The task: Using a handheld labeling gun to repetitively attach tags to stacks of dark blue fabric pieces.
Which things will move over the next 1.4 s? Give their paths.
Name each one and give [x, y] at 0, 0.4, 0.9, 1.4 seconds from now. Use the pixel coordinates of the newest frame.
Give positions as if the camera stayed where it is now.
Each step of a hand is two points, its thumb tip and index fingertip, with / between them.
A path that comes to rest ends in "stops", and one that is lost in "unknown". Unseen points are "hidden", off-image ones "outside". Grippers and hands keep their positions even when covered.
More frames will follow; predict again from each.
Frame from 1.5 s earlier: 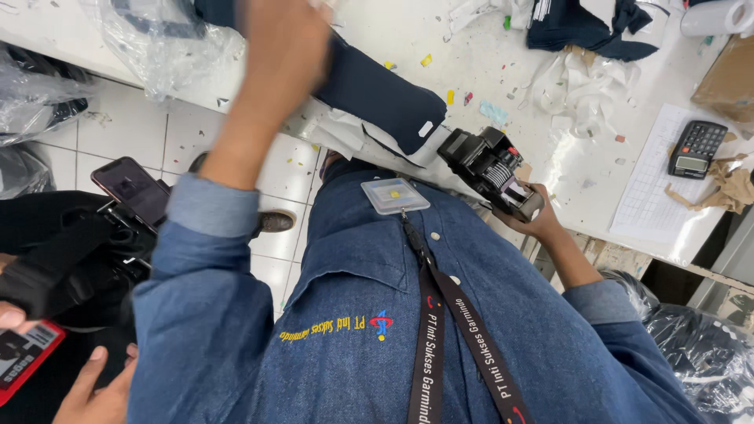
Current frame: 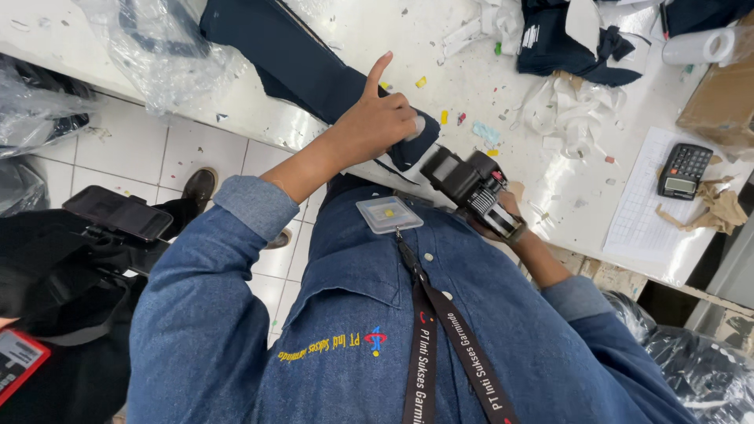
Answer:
black handheld labeling gun: [474, 191] [472, 181] [460, 174] [474, 180]
right hand: [481, 211]/[466, 201] [477, 221]/[482, 212] [471, 218]/[472, 204] [477, 219]/[480, 210]

